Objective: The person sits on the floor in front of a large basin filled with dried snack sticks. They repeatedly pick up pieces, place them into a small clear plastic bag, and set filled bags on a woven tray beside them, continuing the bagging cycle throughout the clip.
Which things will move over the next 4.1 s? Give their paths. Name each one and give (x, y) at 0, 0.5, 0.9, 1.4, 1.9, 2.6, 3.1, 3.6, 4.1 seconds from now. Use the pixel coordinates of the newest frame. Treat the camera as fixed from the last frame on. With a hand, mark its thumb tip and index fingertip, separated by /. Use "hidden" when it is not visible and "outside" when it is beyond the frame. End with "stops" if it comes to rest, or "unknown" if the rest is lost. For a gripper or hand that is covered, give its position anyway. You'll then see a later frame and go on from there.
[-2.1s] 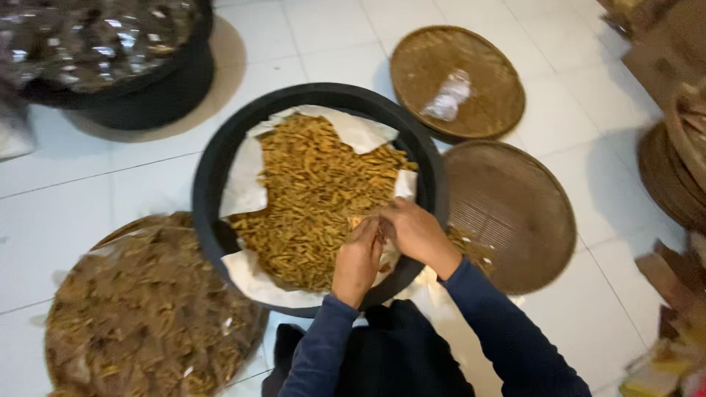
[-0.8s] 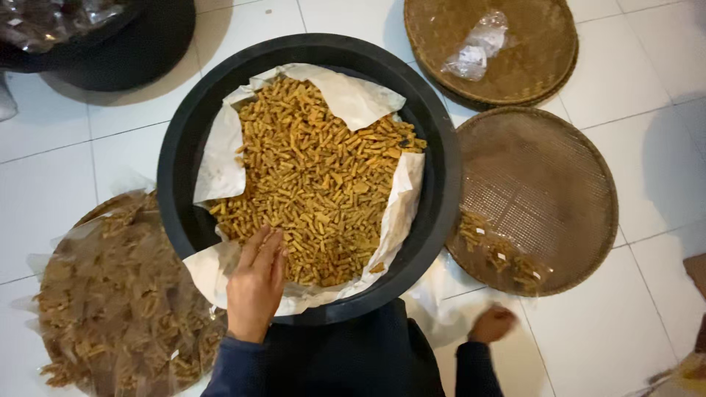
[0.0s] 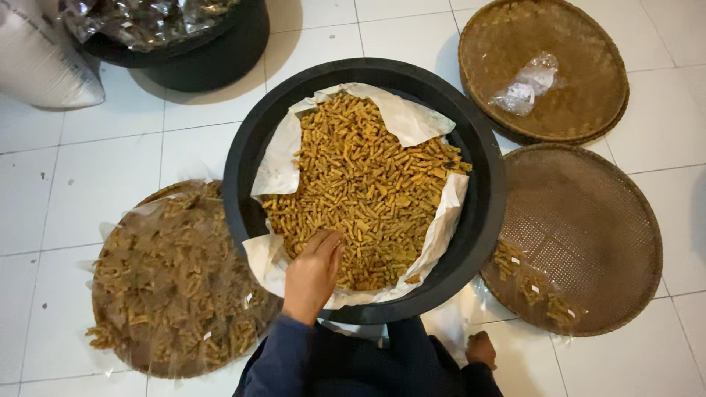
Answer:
small clear plastic snack bag: hidden (471, 318) (360, 208) (298, 248) (318, 258) (330, 252) (337, 240) (363, 228) (324, 225)
left hand: (340, 249)/(337, 235) (418, 343)/(417, 340) (335, 238)/(349, 232) (314, 243)/(306, 266) (296, 237)/(304, 249) (332, 249)/(327, 243) (348, 250)/(344, 243) (360, 261)/(359, 255) (316, 242)/(318, 243)
right hand: (462, 320)/(472, 323) (517, 314)/(508, 311) (379, 228)/(380, 228) (320, 269)/(334, 241) (327, 249)/(328, 244) (334, 276)/(329, 266) (364, 258)/(357, 247) (360, 240)/(356, 216) (345, 258)/(331, 241)

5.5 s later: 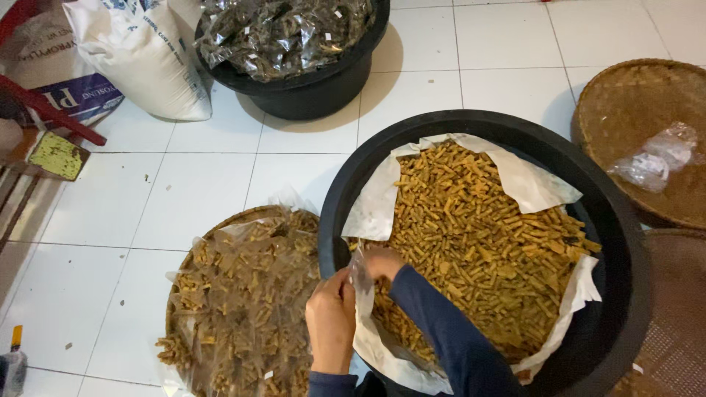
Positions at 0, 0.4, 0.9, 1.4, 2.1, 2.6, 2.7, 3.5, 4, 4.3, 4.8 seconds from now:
small clear plastic snack bag: (360, 271) (358, 276) (357, 271) (367, 276) (365, 276) (372, 277) (373, 277) (366, 272) (368, 272) stops
left hand: (346, 284)/(345, 270) (343, 282)/(342, 269) (342, 275)/(343, 264) (350, 278)/(351, 266) (348, 282)/(350, 267) (356, 283)/(355, 268) (357, 283)/(357, 270) (351, 280)/(350, 265) (352, 284)/(351, 266) (354, 284)/(353, 268) (357, 283)/(359, 265)
right hand: (363, 266)/(369, 262) (404, 193)/(405, 172) (408, 258)/(401, 240) (377, 291)/(377, 262) (412, 298)/(414, 279) (453, 294)/(452, 284) (472, 282)/(477, 278) (382, 308)/(370, 276) (389, 294)/(390, 258) (397, 336)/(393, 304) (410, 342)/(387, 321)

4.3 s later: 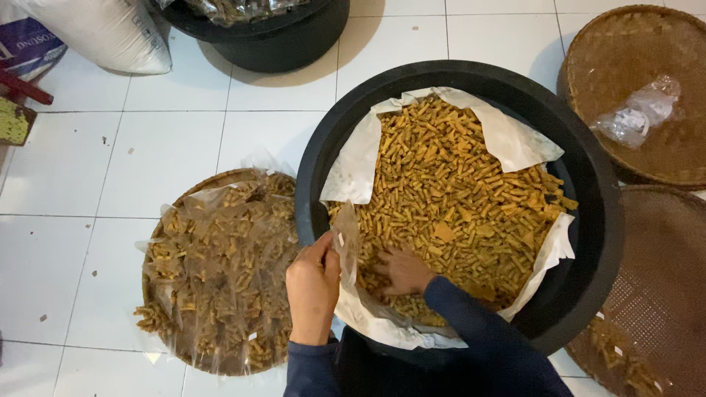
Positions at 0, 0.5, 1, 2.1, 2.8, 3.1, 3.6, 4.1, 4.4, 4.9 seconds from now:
small clear plastic snack bag: (345, 239) (348, 240) (374, 251) (398, 249) (385, 249) (378, 243) (412, 266) (417, 264) (422, 260) (413, 256)
left hand: (330, 250)/(329, 233) (334, 249)/(335, 230) (367, 251)/(367, 240) (380, 239)/(375, 227) (365, 236)/(360, 229) (358, 232)/(350, 222) (396, 240)/(398, 233) (405, 242)/(410, 233) (409, 250)/(415, 229) (403, 246)/(411, 225)
right hand: (377, 295)/(374, 265) (389, 301)/(367, 281) (421, 227)/(424, 222) (459, 193)/(451, 192) (374, 277)/(377, 240) (392, 273)/(392, 265) (481, 223)/(485, 223) (438, 235)/(445, 230) (425, 241)/(435, 236) (437, 257)/(426, 256)

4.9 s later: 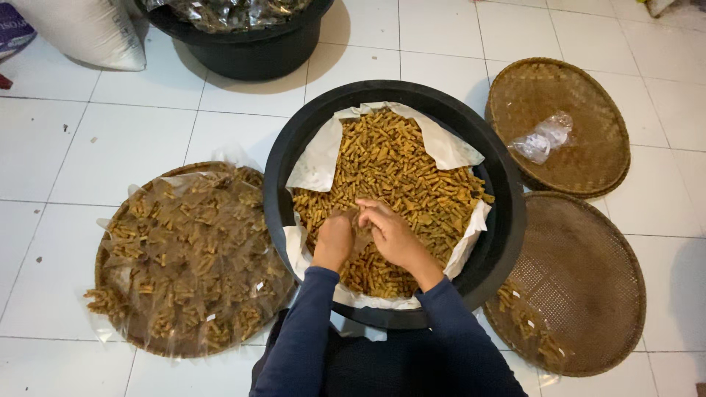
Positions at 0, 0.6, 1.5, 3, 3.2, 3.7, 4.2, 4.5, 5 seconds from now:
small clear plastic snack bag: (360, 229) (333, 222) (355, 228) (370, 230) (368, 227) (382, 222) (574, 252) (586, 313) (534, 327)
left hand: (352, 223)/(359, 206) (323, 221)/(319, 223) (344, 228)/(339, 225) (360, 223)/(358, 202) (356, 219)/(354, 201) (368, 207)/(370, 197) (365, 205)/(363, 198) (356, 209)/(357, 201) (357, 212)/(356, 204)
right hand: (378, 227)/(369, 225) (330, 267)/(326, 244) (369, 273)/(372, 266) (383, 198)/(372, 210) (380, 205)/(372, 195) (396, 220)/(398, 215) (641, 265)/(638, 265) (610, 307)/(601, 305) (519, 324)/(523, 333)

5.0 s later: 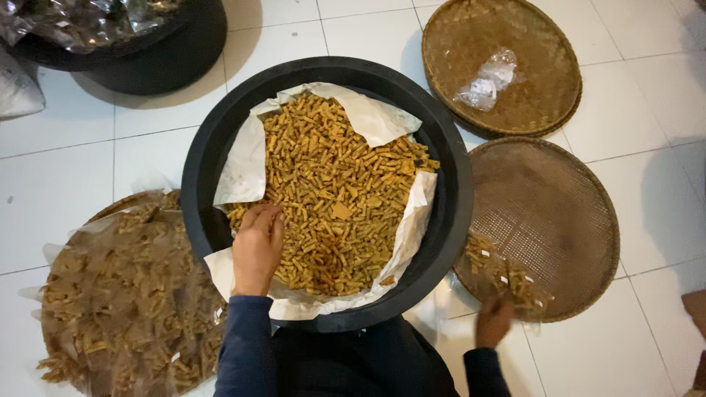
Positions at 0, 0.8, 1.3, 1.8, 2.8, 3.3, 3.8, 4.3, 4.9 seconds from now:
small clear plastic snack bag: hidden hidden hidden (409, 245) (324, 272) (310, 227) (322, 206) (314, 240) (301, 242)
white paper liner sheet: (414, 223) (414, 223) (414, 223) (414, 223) (414, 223) (414, 223) (414, 223) (408, 218) (386, 229)
left hand: (280, 217)/(278, 208) (264, 214)/(261, 206) (278, 214)/(274, 204) (378, 281)/(359, 233) (331, 238)/(324, 238) (319, 240)/(316, 232) (324, 246)/(328, 228) (310, 236)/(309, 233) (296, 234)/(297, 226)
right hand: (492, 284)/(498, 291) (421, 323)/(448, 316) (447, 317)/(461, 312) (420, 231)/(414, 223) (311, 242)/(313, 237) (332, 244)/(318, 230) (337, 239)/(330, 210) (385, 260)/(383, 258) (402, 241)/(408, 239)

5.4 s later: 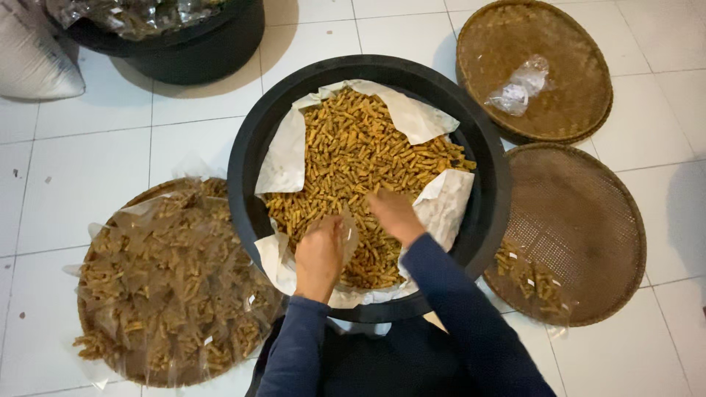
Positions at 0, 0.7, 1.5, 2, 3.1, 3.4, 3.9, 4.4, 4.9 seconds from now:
small clear plastic snack bag: (343, 233) (341, 237) (338, 235) (332, 232) (326, 231) stops
small brown snack piece: hidden (457, 204) (539, 199) stops
left hand: (339, 226)/(338, 219) (338, 227)/(338, 219) (331, 226)/(331, 216) (326, 223)/(325, 215) (319, 222)/(318, 213) stops
right hand: (373, 207)/(375, 202) (458, 214)/(453, 199) (579, 205)/(608, 199) (369, 214)/(368, 194) (407, 203)/(406, 188) (405, 205)/(399, 189) (385, 218)/(386, 204) (375, 224)/(369, 216) (357, 236)/(349, 228)

